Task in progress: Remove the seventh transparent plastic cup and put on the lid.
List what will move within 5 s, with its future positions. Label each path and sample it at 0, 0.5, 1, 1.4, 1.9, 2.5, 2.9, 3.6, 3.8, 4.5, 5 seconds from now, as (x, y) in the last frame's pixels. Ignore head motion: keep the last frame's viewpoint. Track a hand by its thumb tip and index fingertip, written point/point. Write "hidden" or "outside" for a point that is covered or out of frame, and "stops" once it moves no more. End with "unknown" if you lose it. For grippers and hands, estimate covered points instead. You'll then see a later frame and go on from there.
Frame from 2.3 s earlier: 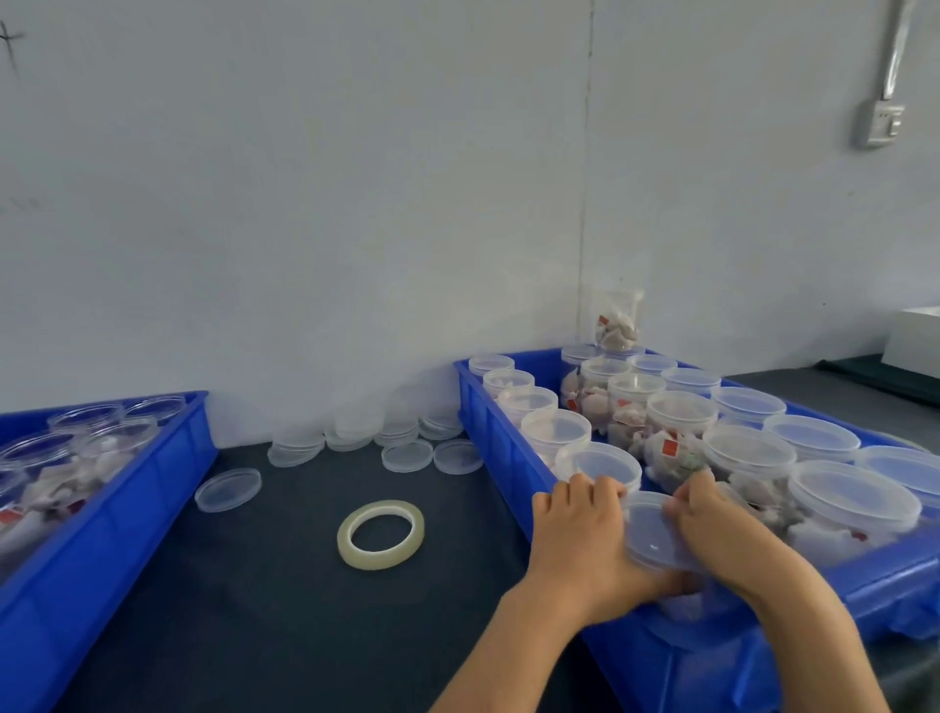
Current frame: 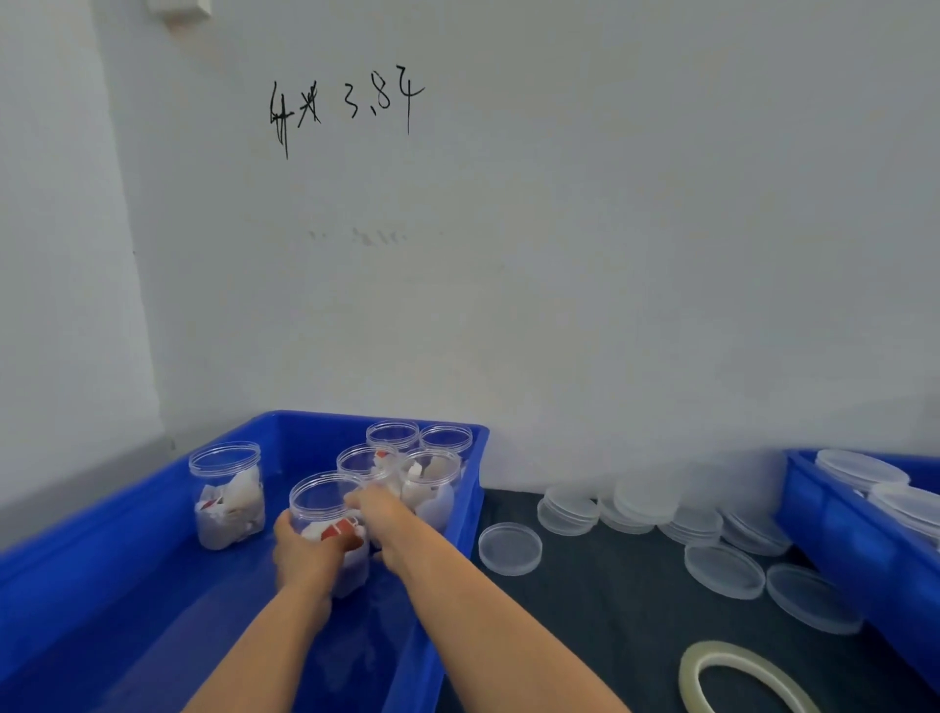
clear plastic cup of red-tagged tea bags: (331, 532) (452, 451) (627, 617) (627, 637) (620, 613) (646, 626) (661, 648) (671, 674) (666, 672) (680, 676) (681, 676)
round translucent plastic lid: (724, 570) (724, 570) (724, 570) (724, 570) (708, 565) (732, 608) (756, 662) (749, 646) (742, 647) (761, 653) (767, 660)
right hand: (343, 504)/(343, 498) (476, 455)/(477, 456) (651, 628)/(636, 565) (693, 633)/(671, 605) (689, 575)/(736, 531) (705, 654)/(719, 516) (719, 674)/(737, 565) (743, 639)/(732, 584) (738, 640)/(718, 578) (763, 637)/(726, 562) (761, 650)/(731, 586)

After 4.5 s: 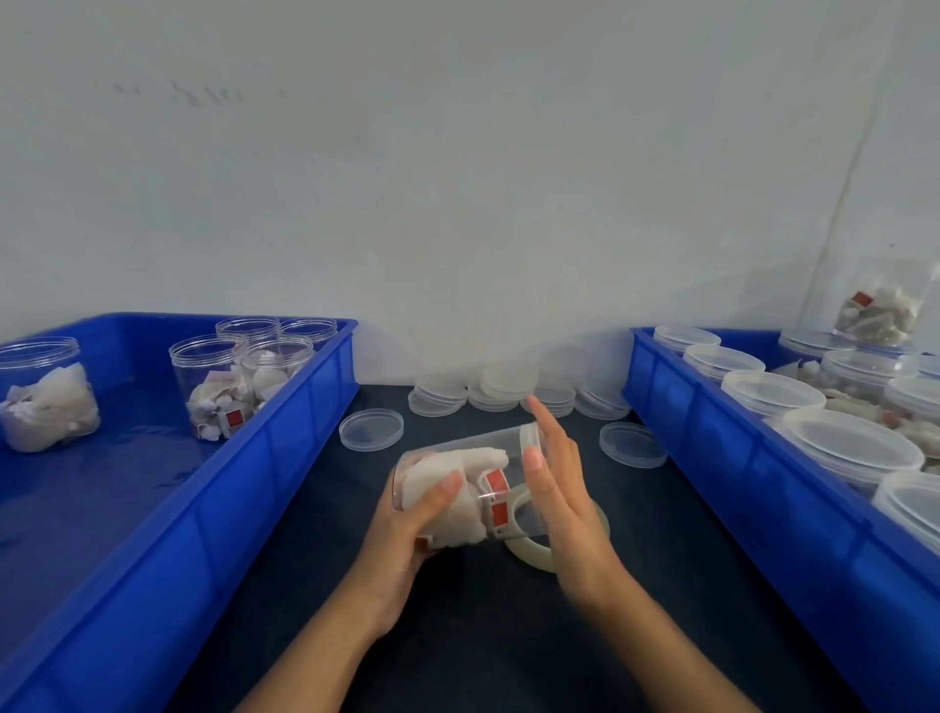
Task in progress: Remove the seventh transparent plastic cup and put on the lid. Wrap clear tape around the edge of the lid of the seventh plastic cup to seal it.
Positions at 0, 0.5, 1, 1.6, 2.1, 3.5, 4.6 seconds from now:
clear plastic cup of red-tagged tea bags: (463, 488) (458, 484) (475, 479) (423, 482) (419, 469) stops
round translucent plastic lid: (533, 460) (524, 458) (505, 445) (418, 425) stops
roll of clear tape: (554, 528) (554, 528) (554, 528) (552, 516) (500, 489) (517, 507) (520, 507)
left hand: (467, 486)/(455, 452) (460, 467)/(453, 444) (511, 538)/(457, 434) (450, 490)/(398, 445) (495, 503)/(488, 473) (476, 516)/(480, 523) (479, 520)/(481, 516)
right hand: (528, 442)/(523, 394) (518, 448)/(506, 402) (523, 433)/(526, 394) (504, 508)/(520, 509) (483, 511)/(478, 529) (484, 541)/(475, 530) (488, 533)/(485, 518)

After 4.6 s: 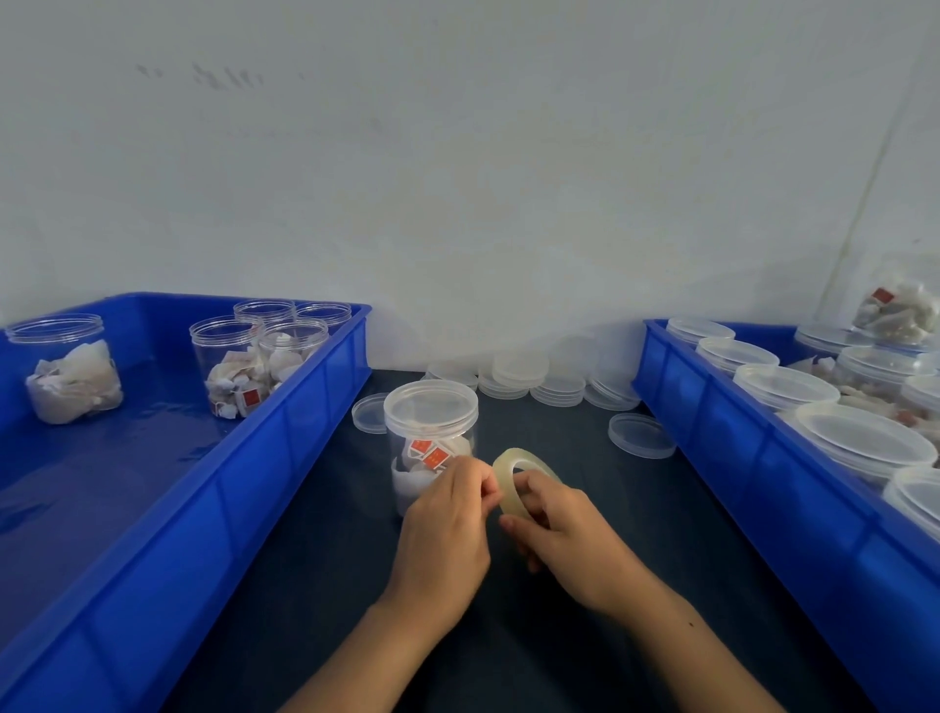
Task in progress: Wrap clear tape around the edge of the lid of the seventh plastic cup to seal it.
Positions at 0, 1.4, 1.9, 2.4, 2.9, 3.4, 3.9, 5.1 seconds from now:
clear plastic cup of red-tagged tea bags: (432, 451) (442, 458) (434, 463) (485, 499) (483, 495) (485, 501) (480, 503) (477, 506)
round translucent plastic lid: (430, 406) (435, 404) (429, 406) (493, 424) (491, 420) (487, 424) stops
roll of clear tape: (529, 490) (544, 477) (558, 472) (574, 493) (588, 475) (577, 469) (573, 466) (569, 486)
left hand: (488, 501)/(490, 497) (488, 457)/(442, 410) (477, 470)/(401, 402) (524, 482)/(458, 389) (535, 481)/(452, 383) (549, 477)/(459, 391) (527, 458)/(456, 396) (518, 460)/(464, 398)
right hand: (497, 514)/(494, 500) (530, 473)/(521, 492) (524, 464)/(517, 479) (545, 451)/(540, 466) (548, 442)/(561, 463) (526, 443)/(549, 469) (525, 441)/(543, 466) (554, 457)/(552, 447)

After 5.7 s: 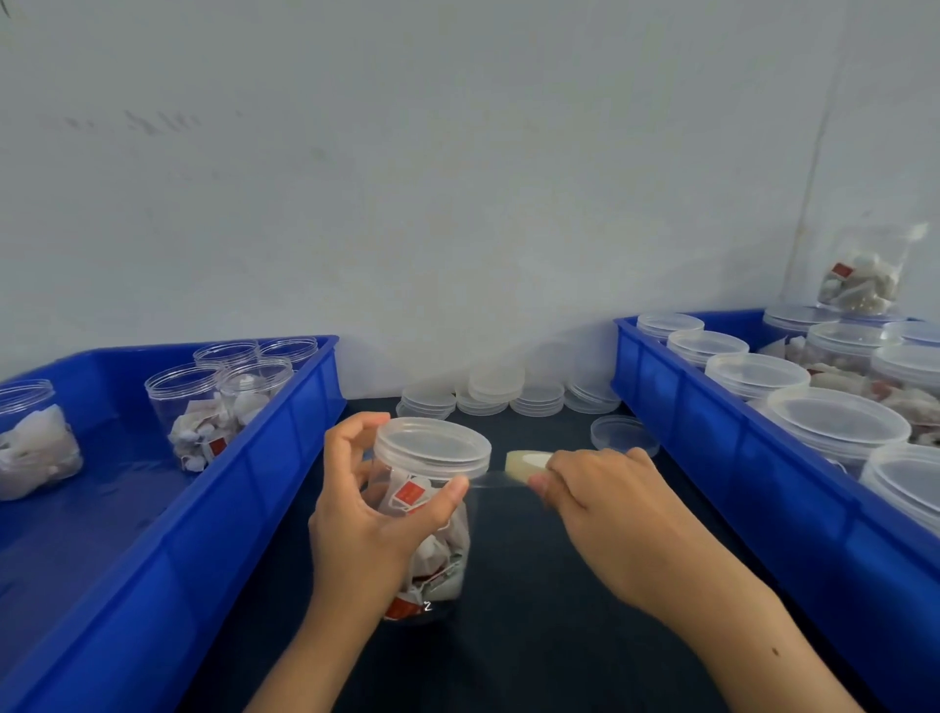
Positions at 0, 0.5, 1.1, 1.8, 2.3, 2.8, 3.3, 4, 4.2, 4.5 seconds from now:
clear plastic cup of red-tagged tea bags: (425, 528) (447, 540) (449, 537) (425, 537) (443, 552) (439, 545) (423, 544) (442, 562) (442, 551) (431, 541)
round translucent plastic lid: (432, 445) (454, 457) (445, 456) (420, 460) (444, 464) (442, 455) (418, 456) (446, 469) (450, 462) (431, 458)
roll of clear tape: (540, 469) (535, 464) (530, 483) (520, 489) (533, 479) (524, 487) (517, 486) (532, 469) (526, 475) (524, 480)
left hand: (463, 491)/(393, 419) (478, 508)/(412, 427) (495, 495)/(418, 448) (466, 498)/(392, 443) (479, 505)/(419, 453) (423, 461)/(409, 426) (456, 482)/(403, 435) (462, 509)/(415, 450) (456, 473)/(427, 456) (455, 475)/(410, 431)
right hand: (539, 458)/(544, 488) (527, 458)/(537, 481) (497, 467)/(551, 516) (486, 482)/(549, 518) (502, 482)/(552, 502) (481, 471)/(533, 509) (476, 498)/(544, 526) (501, 470)/(557, 509) (497, 467)/(550, 519) (469, 484)/(519, 540)

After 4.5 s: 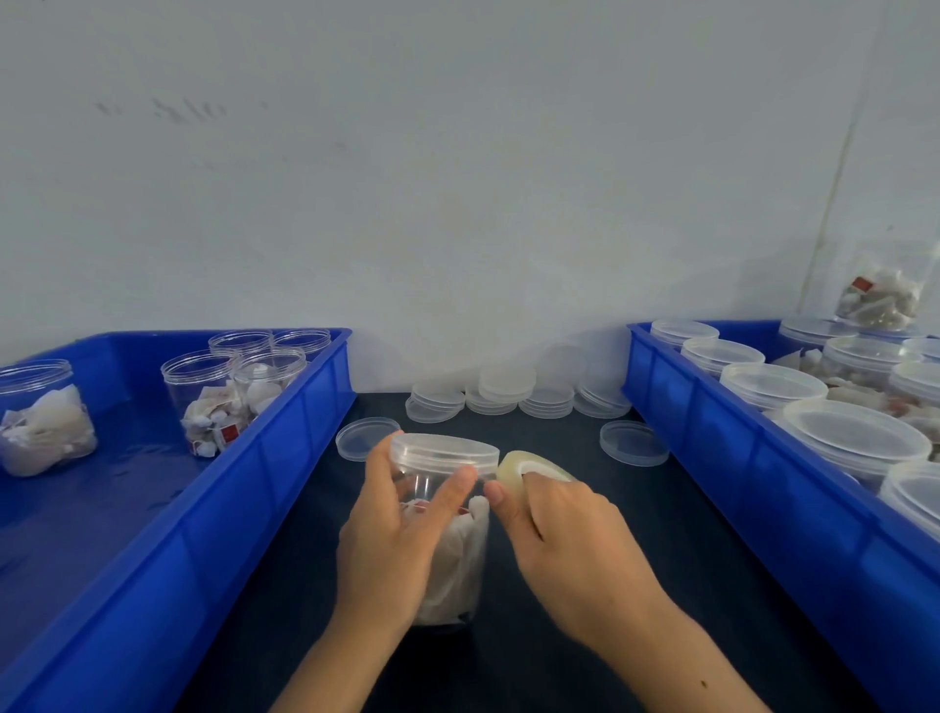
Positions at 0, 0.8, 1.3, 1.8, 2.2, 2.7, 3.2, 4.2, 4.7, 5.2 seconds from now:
round translucent plastic lid: (445, 453) (448, 458) (456, 455) (431, 453) (446, 462) (457, 458) (441, 453) (465, 455) (451, 455) (463, 461)
roll of clear tape: (538, 479) (540, 476) (531, 486) (506, 497) (536, 485) (527, 495) (518, 504) (535, 479) (525, 484) (544, 472)
left hand: (470, 470)/(423, 426) (466, 501)/(440, 445) (454, 482)/(427, 449) (465, 492)/(416, 435) (472, 514)/(437, 447) (466, 474)/(433, 456) (489, 502)/(417, 435) (464, 466)/(447, 441) (507, 517)/(421, 434) (492, 535)/(443, 442)
right hand: (483, 481)/(530, 539) (509, 478)/(573, 518) (497, 475)/(562, 529) (475, 491)/(516, 547) (503, 490)/(571, 529) (502, 474)/(545, 527) (480, 498)/(527, 540) (503, 472)/(554, 522) (502, 477)/(538, 516) (519, 477)/(551, 500)

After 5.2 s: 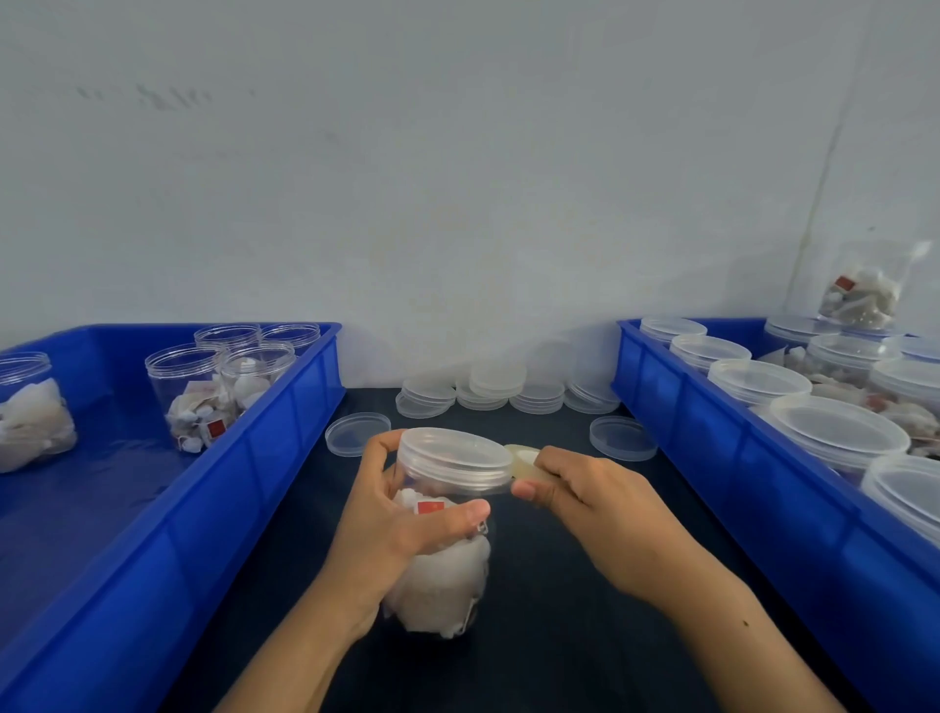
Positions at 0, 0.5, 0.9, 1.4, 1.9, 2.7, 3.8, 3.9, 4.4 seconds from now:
clear plastic cup of red-tagged tea bags: (444, 541) (452, 535) (441, 537) (435, 546) (445, 544) (434, 534) (426, 452) (431, 455) (492, 474)
round translucent plastic lid: (455, 456) (465, 455) (437, 457) (442, 457) (458, 456) (444, 458) (446, 427) (452, 430) (510, 451)
roll of clear tape: (536, 466) (547, 490) (523, 486) (534, 470) (541, 479) (528, 485) (533, 431) (534, 433) (584, 422)
left hand: (484, 529)/(435, 436) (484, 518)/(456, 434) (492, 515)/(416, 436) (475, 525)/(436, 431) (489, 488)/(446, 444) (506, 514)/(437, 428) (525, 480)/(421, 369) (528, 485)/(425, 372) (592, 549)/(505, 392)
right hand: (511, 471)/(542, 494) (502, 475)/(548, 509) (477, 485)/(523, 511) (514, 478)/(542, 499) (502, 464)/(548, 497) (491, 484)/(539, 518) (507, 439)/(550, 481) (512, 442)/(544, 482) (591, 411)/(593, 458)

